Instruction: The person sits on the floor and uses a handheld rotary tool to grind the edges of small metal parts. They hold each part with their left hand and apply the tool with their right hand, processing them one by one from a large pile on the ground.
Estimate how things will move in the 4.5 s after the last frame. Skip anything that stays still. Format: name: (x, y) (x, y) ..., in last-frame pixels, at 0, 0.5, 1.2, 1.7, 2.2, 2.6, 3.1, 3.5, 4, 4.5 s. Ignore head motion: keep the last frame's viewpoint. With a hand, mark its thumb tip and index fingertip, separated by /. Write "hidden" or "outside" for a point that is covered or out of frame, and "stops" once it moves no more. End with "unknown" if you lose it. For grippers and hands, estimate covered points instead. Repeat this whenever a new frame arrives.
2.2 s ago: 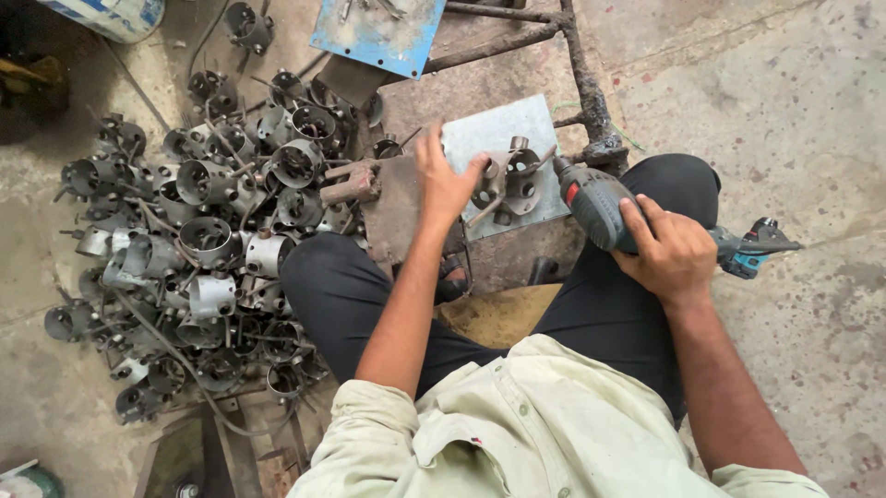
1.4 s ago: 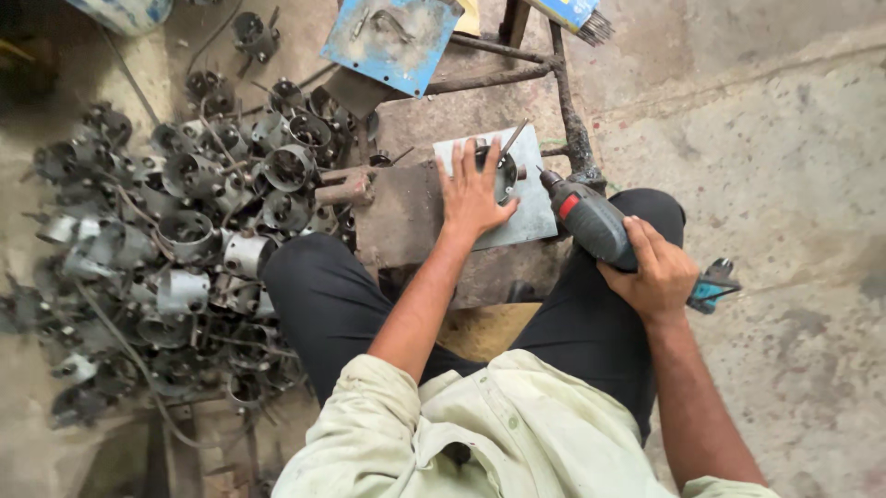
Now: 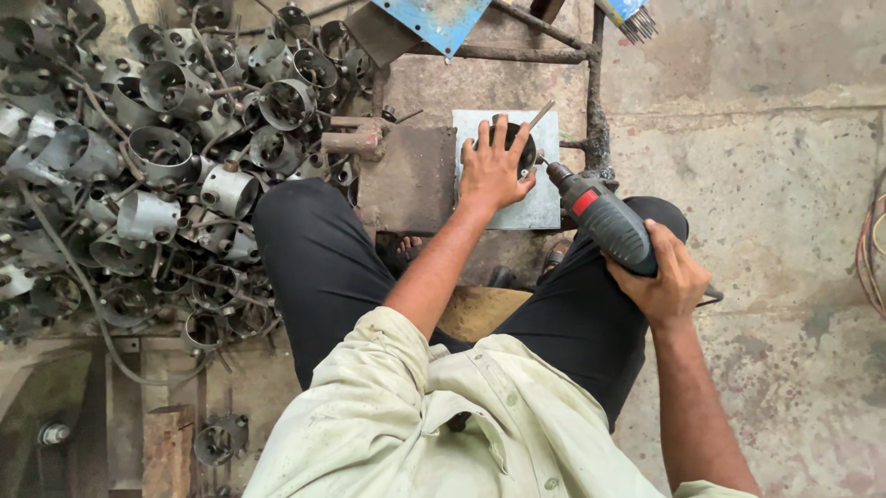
dark corded drill with red band: (611, 225) (608, 226) (609, 130) (621, 120) (623, 125) (617, 127) (598, 137) (601, 137) (604, 139) (608, 146)
right hand: (610, 251)/(649, 220) (607, 254)/(647, 223) (613, 171)/(646, 110) (625, 166)/(652, 109) (630, 159)/(661, 116) (632, 175)/(630, 117) (610, 172)/(625, 117) (611, 169)/(629, 123) (613, 171)/(636, 124) (622, 179)/(640, 128)

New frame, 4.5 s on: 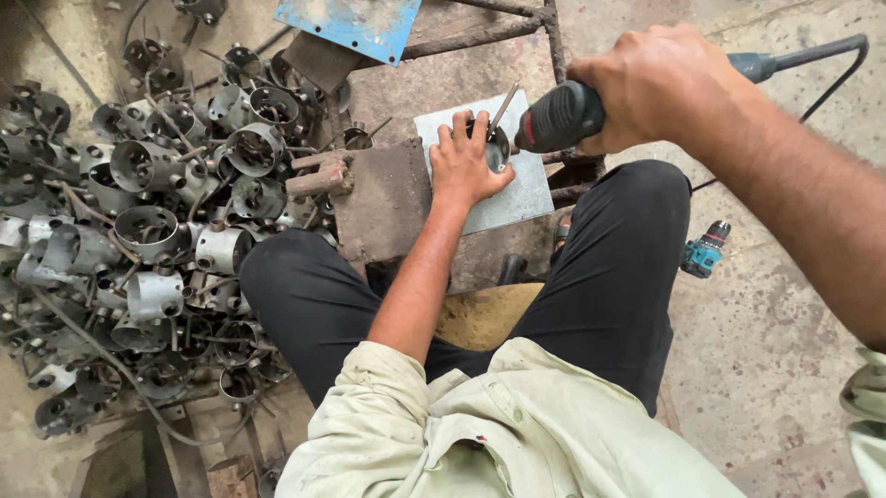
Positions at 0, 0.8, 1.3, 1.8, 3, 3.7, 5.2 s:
right hand: (588, 147)/(594, 89) (590, 145)/(596, 88) (591, 140)/(597, 85) (598, 136)/(595, 85) (590, 138)/(592, 90) (596, 137)/(586, 87) (586, 129)/(566, 85)

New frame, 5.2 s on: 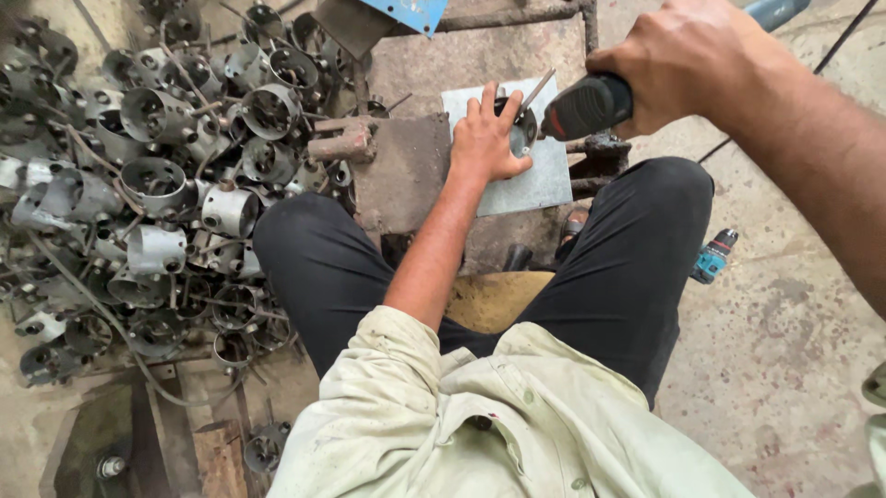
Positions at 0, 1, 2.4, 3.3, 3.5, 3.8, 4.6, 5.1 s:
dark corded drill with red band: (592, 107) (592, 101) (599, 96) (599, 91) (596, 94) (595, 94) (600, 92) (639, 138)
left hand: (522, 162)/(517, 91) (522, 160)/(515, 90) (521, 158)/(513, 87) (521, 157)/(512, 87) (520, 158)/(511, 86) (520, 157)/(512, 87) (519, 157)/(508, 89) (540, 131)/(491, 83)
right hand: (625, 120)/(608, 73) (617, 122)/(611, 70) (661, 105)/(586, 50) (645, 120)/(594, 42) (627, 125)/(612, 62) (623, 121)/(610, 59) (635, 125)/(625, 46) (675, 178)/(670, 98)

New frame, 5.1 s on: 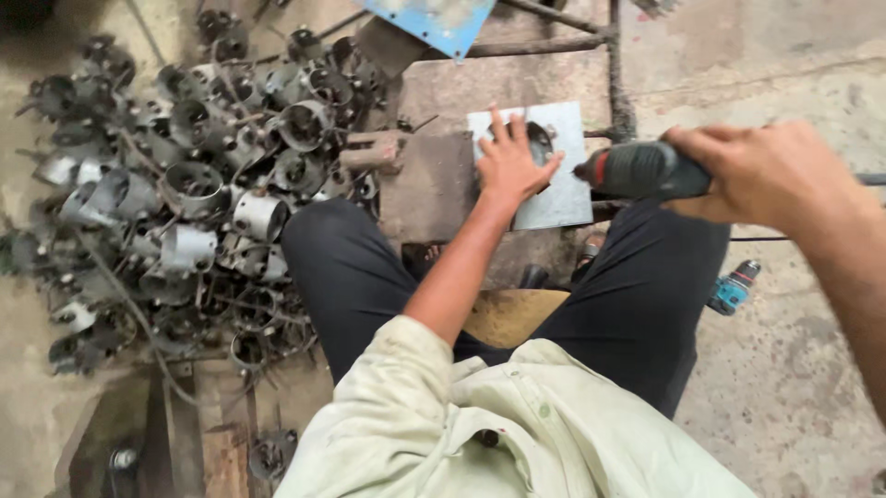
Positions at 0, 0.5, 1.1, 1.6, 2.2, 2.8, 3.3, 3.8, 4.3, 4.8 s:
dark corded drill with red band: (648, 170) (656, 186) (656, 190) (656, 198) (655, 184) (664, 186) (656, 172) (639, 133) (631, 140) (619, 141)
left hand: (555, 158)/(510, 111) (556, 195)/(545, 140) (551, 190)/(532, 131) (556, 195)/(538, 135) (557, 186)/(540, 128) (562, 193)/(538, 131) (556, 189)/(535, 129) (544, 193)/(536, 119) (545, 203)/(543, 125) (535, 145)/(537, 117)
right hand: (681, 210)/(679, 134) (683, 222)/(686, 155) (677, 228)/(684, 167) (679, 235)/(688, 173) (675, 220)/(686, 158) (682, 223)/(700, 162) (662, 208)/(680, 151) (653, 172)/(677, 110) (644, 189)/(656, 124) (635, 180)/(654, 121)

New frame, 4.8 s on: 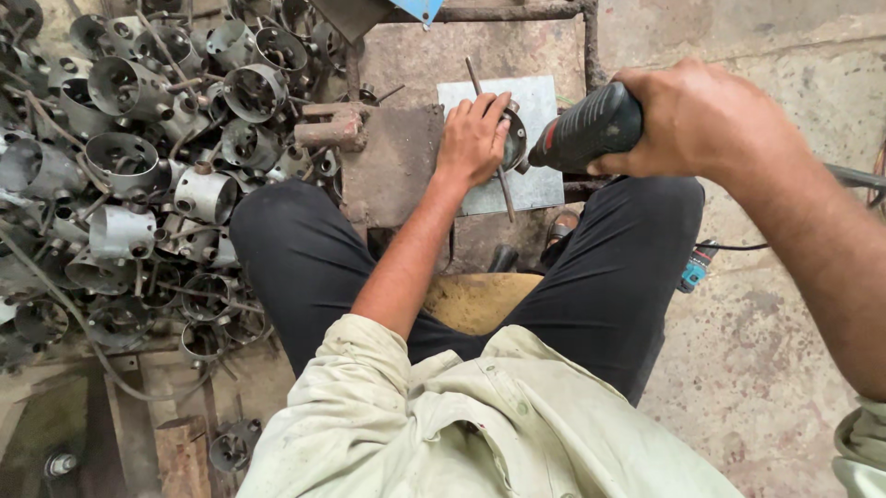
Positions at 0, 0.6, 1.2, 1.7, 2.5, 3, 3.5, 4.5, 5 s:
left hand: (506, 126)/(508, 96) (491, 130)/(502, 99) (491, 127)/(500, 95) (491, 127)/(502, 95) (497, 127)/(503, 93) (486, 129)/(504, 91) stops
right hand: (608, 172)/(629, 108) (605, 172)/(616, 103) (607, 169)/(612, 102) (601, 173)/(613, 107) (609, 174)/(621, 110) (611, 172)/(621, 107) (614, 172)/(626, 110) (613, 178)/(615, 110) (614, 169)/(621, 106)

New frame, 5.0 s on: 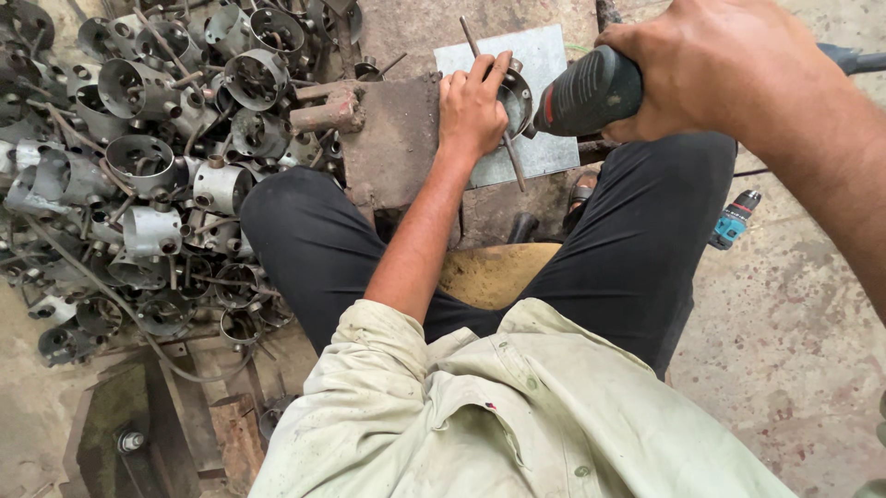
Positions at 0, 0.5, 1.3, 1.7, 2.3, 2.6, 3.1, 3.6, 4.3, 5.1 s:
right hand: (620, 129)/(625, 57) (623, 135)/(620, 57) (618, 127)/(612, 58) (617, 131)/(600, 60) (612, 130)/(597, 56) (609, 127)/(598, 53) (605, 129)/(604, 52) (638, 109)/(582, 30) (653, 72)/(570, 11) (621, 116)/(581, 29)

